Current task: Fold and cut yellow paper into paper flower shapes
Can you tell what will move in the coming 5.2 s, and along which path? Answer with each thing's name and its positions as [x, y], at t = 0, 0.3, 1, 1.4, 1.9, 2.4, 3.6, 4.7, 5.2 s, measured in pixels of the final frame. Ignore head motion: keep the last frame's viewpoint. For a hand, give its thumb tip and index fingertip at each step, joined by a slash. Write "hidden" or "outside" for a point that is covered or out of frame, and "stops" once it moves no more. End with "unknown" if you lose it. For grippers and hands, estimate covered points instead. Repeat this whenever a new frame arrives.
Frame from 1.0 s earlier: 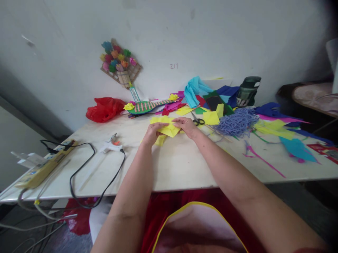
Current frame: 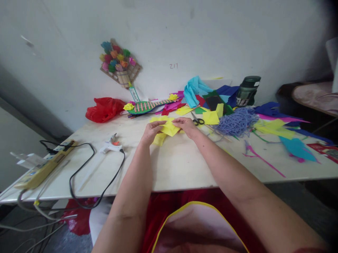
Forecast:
left hand: [163, 128]/[166, 122] [163, 127]/[166, 123] [165, 128]/[168, 124] [165, 127]/[168, 125] [167, 127]/[168, 127] [170, 130]/[170, 128] [165, 125]/[165, 129] [168, 129]/[165, 132] [169, 129]/[166, 131]
right hand: [173, 124]/[173, 122] [173, 124]/[171, 123] [171, 128]/[174, 127] [171, 127]/[175, 127] [171, 128]/[174, 127] [171, 128]/[173, 128] [172, 128]/[175, 128] [172, 125]/[173, 128] [172, 125]/[176, 128]

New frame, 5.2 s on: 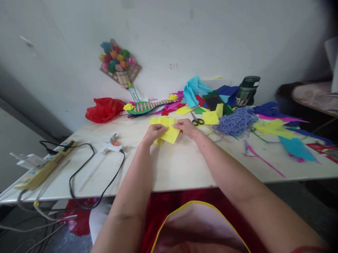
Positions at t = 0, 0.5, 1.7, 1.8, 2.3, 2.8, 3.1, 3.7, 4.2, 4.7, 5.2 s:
folded yellow paper square: [171, 134] [171, 136] [171, 127] [172, 128] [170, 128] [170, 125] [168, 126] [169, 127] stops
left hand: [168, 129]/[166, 131] [170, 130]/[169, 132] [167, 127]/[164, 128] [168, 128]/[165, 129] [168, 126]/[166, 128] [165, 124]/[165, 126] [164, 126]/[164, 126] [167, 127]/[164, 128] [168, 129]/[166, 126] stops

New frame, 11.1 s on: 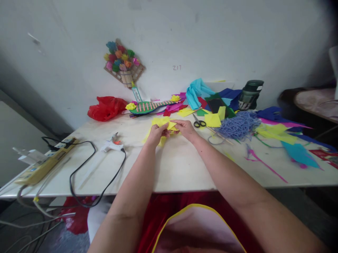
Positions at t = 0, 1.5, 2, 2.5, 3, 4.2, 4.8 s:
right hand: [175, 125]/[169, 121] [172, 126]/[174, 129] [172, 127]/[173, 130] [171, 126]/[175, 130] [172, 128]/[177, 131] [172, 128]/[174, 129] [173, 125]/[174, 125]

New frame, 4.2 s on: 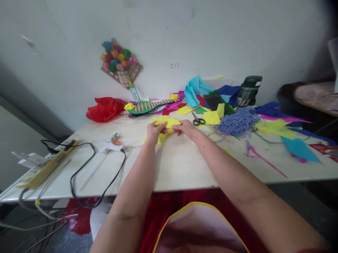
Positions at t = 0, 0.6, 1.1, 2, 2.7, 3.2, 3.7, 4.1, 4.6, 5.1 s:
left hand: [168, 122]/[165, 124] [170, 123]/[167, 125] [165, 122]/[166, 124] [165, 127]/[166, 123] [162, 127]/[165, 124] [162, 126]/[166, 125] [162, 125]/[165, 123] [164, 123]/[165, 123] [167, 127]/[166, 125] [169, 128]/[169, 126]
right hand: [171, 126]/[173, 128] [172, 124]/[173, 124] [172, 126]/[174, 124] [174, 125]/[173, 122] [175, 126]/[174, 123] [177, 120]/[174, 124] [174, 124]/[174, 126] [173, 124]/[174, 126] [172, 125]/[173, 126] [172, 126]/[176, 130]

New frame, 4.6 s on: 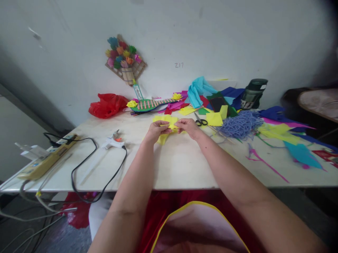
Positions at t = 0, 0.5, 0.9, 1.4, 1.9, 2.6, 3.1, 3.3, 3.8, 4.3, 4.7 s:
left hand: [170, 126]/[169, 123] [171, 127]/[171, 125] [171, 127]/[170, 125] [169, 123]/[169, 125] [173, 123]/[173, 130] [168, 123]/[168, 125] [166, 122]/[167, 124] [166, 122]/[168, 124] [166, 121]/[166, 122] [171, 124]/[172, 125] [170, 124]/[171, 127]

